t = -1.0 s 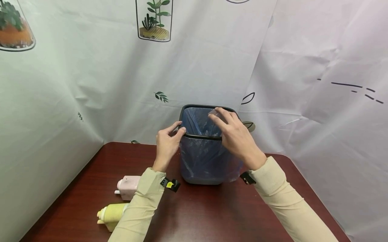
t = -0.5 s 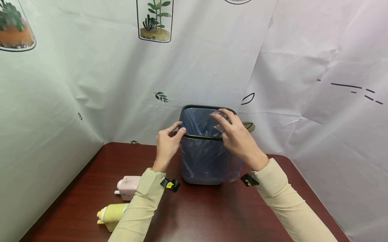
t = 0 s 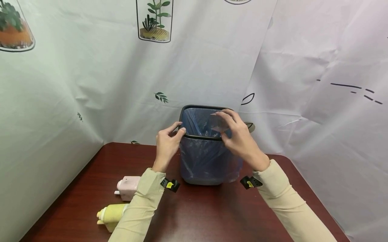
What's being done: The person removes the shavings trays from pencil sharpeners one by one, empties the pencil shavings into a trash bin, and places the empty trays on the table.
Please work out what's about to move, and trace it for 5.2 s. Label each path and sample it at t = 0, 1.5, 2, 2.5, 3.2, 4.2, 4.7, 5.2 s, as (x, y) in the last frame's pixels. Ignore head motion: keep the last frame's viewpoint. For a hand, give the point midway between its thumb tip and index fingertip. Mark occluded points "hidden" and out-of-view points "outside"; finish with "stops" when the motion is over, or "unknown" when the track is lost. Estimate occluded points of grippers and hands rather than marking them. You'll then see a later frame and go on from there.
clear pinkish shavings tray: (221, 122) (222, 122) (223, 126) (223, 133) (224, 140) (224, 150) (225, 154) (224, 161)
right hand: (218, 123) (225, 122) (228, 125) (227, 133) (228, 141) (228, 151) (229, 156) (228, 162)

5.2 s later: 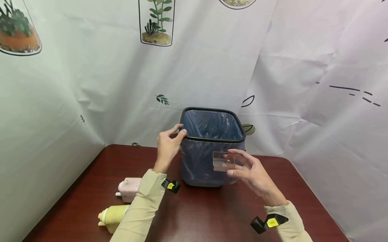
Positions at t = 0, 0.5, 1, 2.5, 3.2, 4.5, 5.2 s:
clear pinkish shavings tray: (224, 161) (221, 165) (220, 169) (221, 177) (220, 180) (217, 189) (216, 194)
right hand: (228, 163) (224, 167) (223, 171) (224, 178) (223, 182) (220, 191) (218, 197)

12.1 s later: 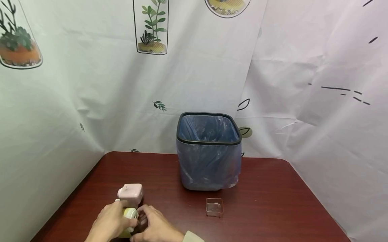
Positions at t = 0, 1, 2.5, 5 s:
translucent yellow shavings tray: hidden hidden (141, 226) (171, 213)
yellow pencil sharpener: (125, 222) (126, 220) hidden (122, 229)
right hand: (127, 231) (130, 230) (142, 230) (171, 217)

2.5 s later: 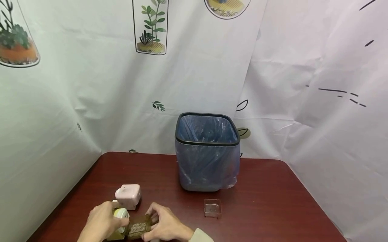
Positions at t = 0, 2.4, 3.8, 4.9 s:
translucent yellow shavings tray: (139, 227) (170, 214) (178, 210) (182, 206)
yellow pencil sharpener: hidden (119, 231) (109, 227) (109, 227)
right hand: (140, 231) (169, 218) (178, 213) (182, 209)

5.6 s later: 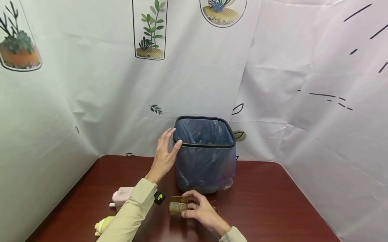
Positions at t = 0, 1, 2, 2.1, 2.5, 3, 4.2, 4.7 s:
translucent yellow shavings tray: (179, 206) (182, 204) (185, 200) (185, 200) (186, 197) (186, 196) (189, 187) (189, 184)
right hand: (179, 207) (182, 206) (185, 203) (185, 202) (186, 200) (186, 199) (189, 190) (189, 187)

